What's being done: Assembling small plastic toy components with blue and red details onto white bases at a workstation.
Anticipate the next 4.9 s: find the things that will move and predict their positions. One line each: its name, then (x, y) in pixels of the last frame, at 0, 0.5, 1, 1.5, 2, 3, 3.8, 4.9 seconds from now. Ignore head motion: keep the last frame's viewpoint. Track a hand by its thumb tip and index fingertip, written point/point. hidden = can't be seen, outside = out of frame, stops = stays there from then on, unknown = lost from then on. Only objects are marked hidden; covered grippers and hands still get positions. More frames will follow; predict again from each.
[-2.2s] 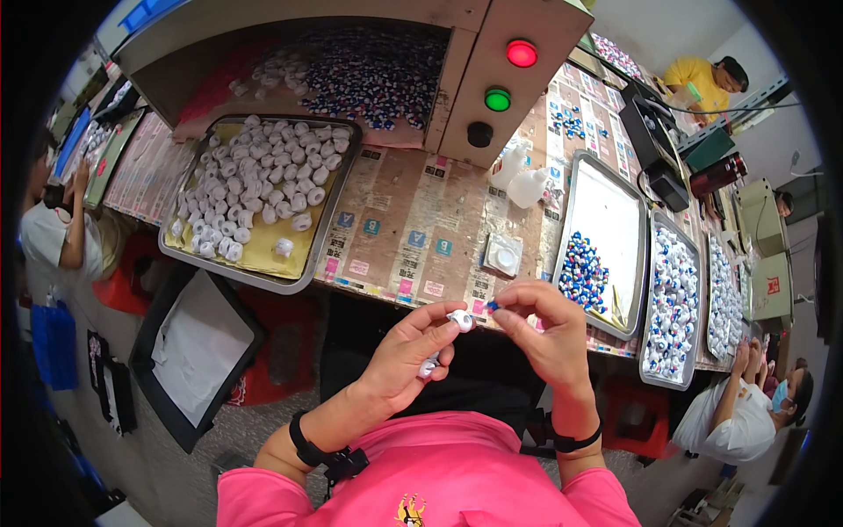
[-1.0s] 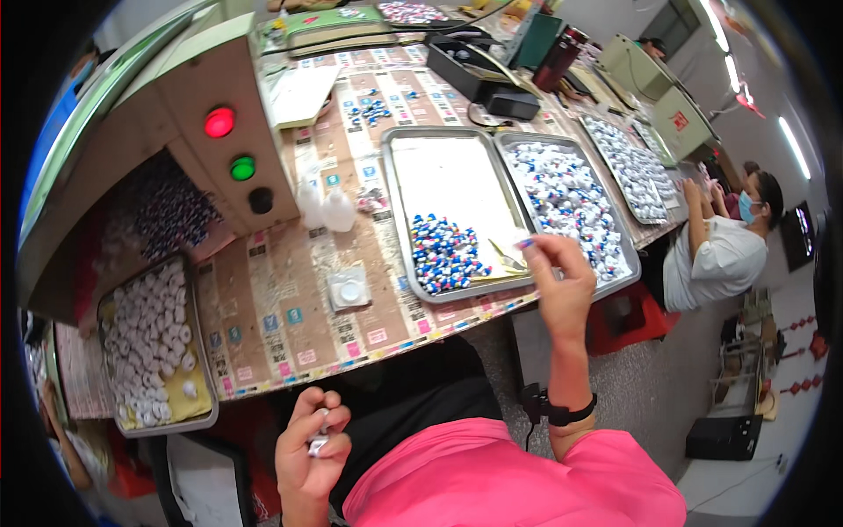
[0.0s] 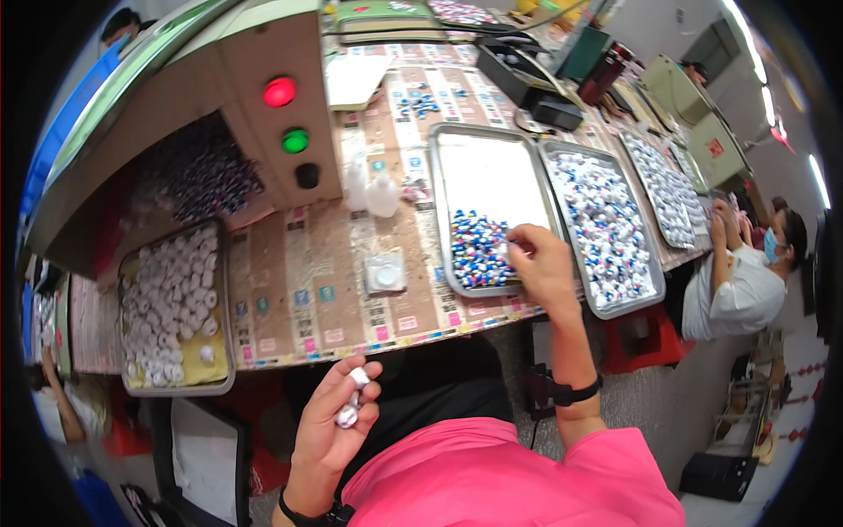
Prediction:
white plastic toy base: (358, 378) (365, 370) (359, 370) (356, 368) (372, 366) (385, 366) hidden hidden
small blue and red toy piece: hidden (446, 286) (401, 268) (394, 275) (376, 357) (391, 363) hidden hidden
white plastic toy base: hidden hidden hidden hidden (350, 386) (358, 384) (360, 387) (371, 367)
white plastic toy base: (346, 416) (353, 411) (348, 415) (352, 413) (360, 411) (371, 409) (357, 414) (360, 411)
left hand: (346, 377)/(360, 352) (349, 369)/(366, 350) (343, 375)/(359, 351) (344, 368)/(361, 350) (362, 374)/(371, 349) (383, 373)/(389, 351) (341, 374)/(365, 361) (365, 375)/(373, 346)
right hand: (514, 248)/(512, 238) (457, 286)/(447, 275) (412, 270)/(404, 262) (407, 277)/(400, 268) (389, 360)/(380, 345) (405, 362)/(393, 353) (603, 251)/(605, 239) (487, 275)/(482, 257)

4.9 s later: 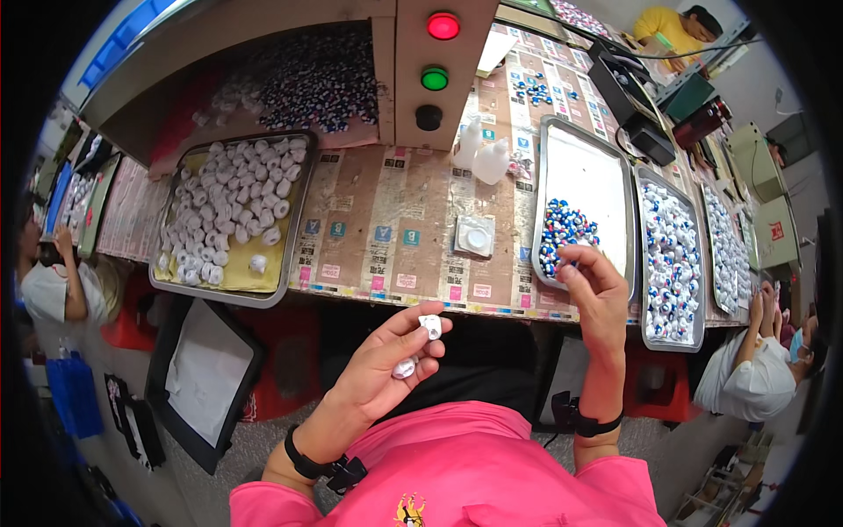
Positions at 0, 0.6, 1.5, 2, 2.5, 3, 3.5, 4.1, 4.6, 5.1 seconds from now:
white plastic toy base: (431, 325) (428, 332) (431, 318) (439, 321) (452, 333) hidden hidden hidden hidden hidden
small blue and red toy piece: (562, 262) (512, 265) (479, 249) (451, 318) (464, 332) hidden hidden hidden hidden hidden
white plastic toy base: (404, 368) (400, 371) (404, 364) (412, 366) (421, 371) (422, 351) (442, 338) (426, 333) (434, 328) (426, 333)
small blue and red toy piece: hidden hidden hidden hidden hidden hidden hidden (585, 251) (523, 290) (502, 287)
left hand: (423, 332)/(437, 305) (418, 327)/(434, 313) (424, 322)/(432, 303) (432, 328)/(440, 306) (450, 338)/(459, 316) (423, 353)/(430, 327) (431, 333)/(449, 321) (418, 330)/(433, 310) (422, 331)/(436, 306) (419, 334)/(429, 313)
right hand: (566, 269)/(565, 251) (516, 275)/(513, 254) (488, 260)/(488, 248) (464, 326)/(460, 309) (474, 338)/(471, 321) (670, 288)/(674, 284) (609, 271)/(612, 260) (589, 256)/(586, 246) (529, 297)/(524, 282) (508, 297)/(506, 277)

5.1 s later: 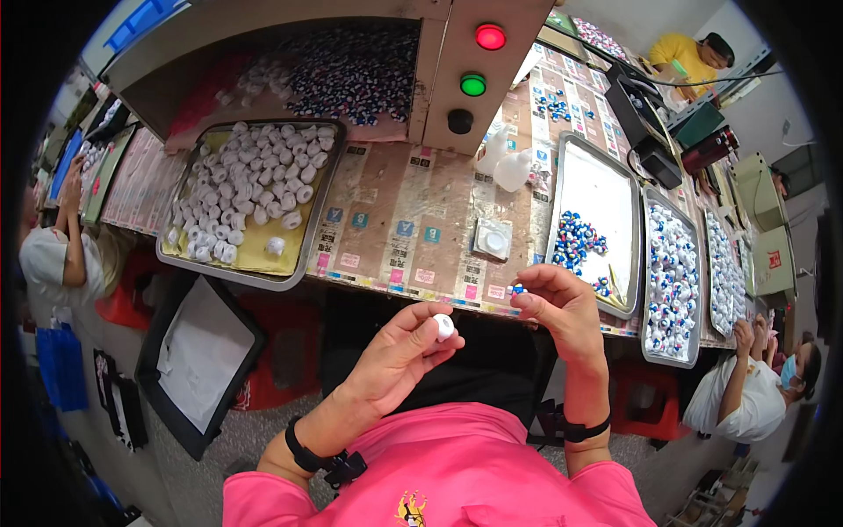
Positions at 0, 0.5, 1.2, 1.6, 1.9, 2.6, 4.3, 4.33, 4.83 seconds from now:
white plastic toy base: (443, 327) (442, 327) (449, 322) (454, 313) (458, 319) (599, 269) hidden hidden hidden
small blue and red toy piece: (518, 289) (515, 255) (501, 239) (478, 312) (471, 321) (609, 276) hidden hidden hidden
white plastic toy base: hidden hidden hidden hidden hidden hidden (225, 200) (223, 201) (350, 251)
handful of white toy bases: hidden hidden hidden hidden hidden hidden (226, 228) (221, 229) (339, 291)
left hand: (436, 327)/(446, 308) (450, 339)/(453, 316) (444, 328)/(453, 305) (449, 323)/(454, 299) (455, 328)/(457, 303) (401, 313)/(409, 305) (231, 202)/(233, 189) (222, 201)/(226, 188) (330, 244)/(358, 238)
right hand: (524, 298)/(522, 279) (523, 262)/(521, 248) (510, 244)/(508, 237) (491, 317)/(488, 300) (485, 326)/(481, 310) (618, 288)/(620, 278) (608, 296)/(611, 284) (605, 296)/(609, 284) (610, 290)/(613, 279)

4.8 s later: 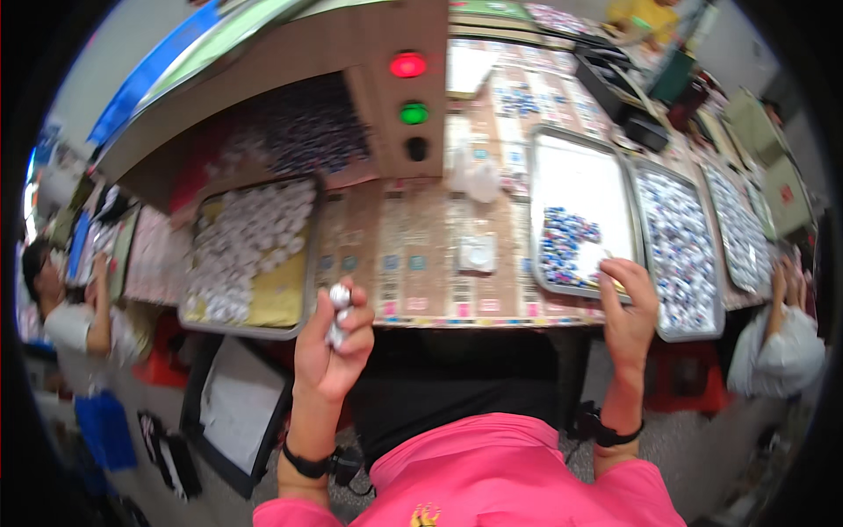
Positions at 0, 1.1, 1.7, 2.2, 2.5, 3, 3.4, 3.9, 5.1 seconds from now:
white plastic toy base: (340, 295) (456, 347) (454, 345) (454, 352) (452, 345) (454, 337) (453, 345) (540, 293) hidden
handful of white toy bases: (337, 332) (427, 387) (428, 389) (429, 395) (426, 392) (430, 386) (428, 377) (421, 383) (427, 389)
small blue and red toy piece: hidden hidden (523, 279) (484, 253) (484, 254) (466, 335) (463, 346) (551, 296) hidden
left hand: (321, 292)/(344, 282) (439, 347)/(456, 333) (439, 343)/(454, 327) (437, 351)/(453, 337) (440, 351)/(448, 331) (444, 347)/(450, 326) (451, 354)/(452, 335) (429, 342)/(440, 356) (434, 363)/(455, 348)
right hand: (608, 279)/(609, 266) (586, 255)/(584, 241) (532, 283)/(527, 271) (495, 255)/(490, 246) (495, 259)/(491, 250) (477, 337)/(470, 322) (473, 350)/(468, 335) (561, 303)/(560, 292) (605, 268)/(606, 258)

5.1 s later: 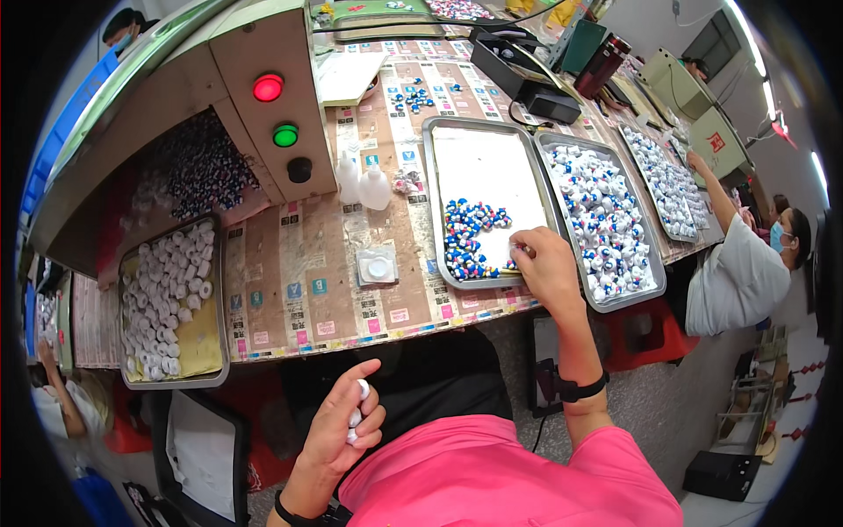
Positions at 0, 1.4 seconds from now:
small blue and red toy piece: (518, 246) (389, 264)
left hand: (356, 384)/(375, 364) (346, 369)/(375, 362)
right hand: (520, 251)/(519, 241) (398, 266)/(390, 253)

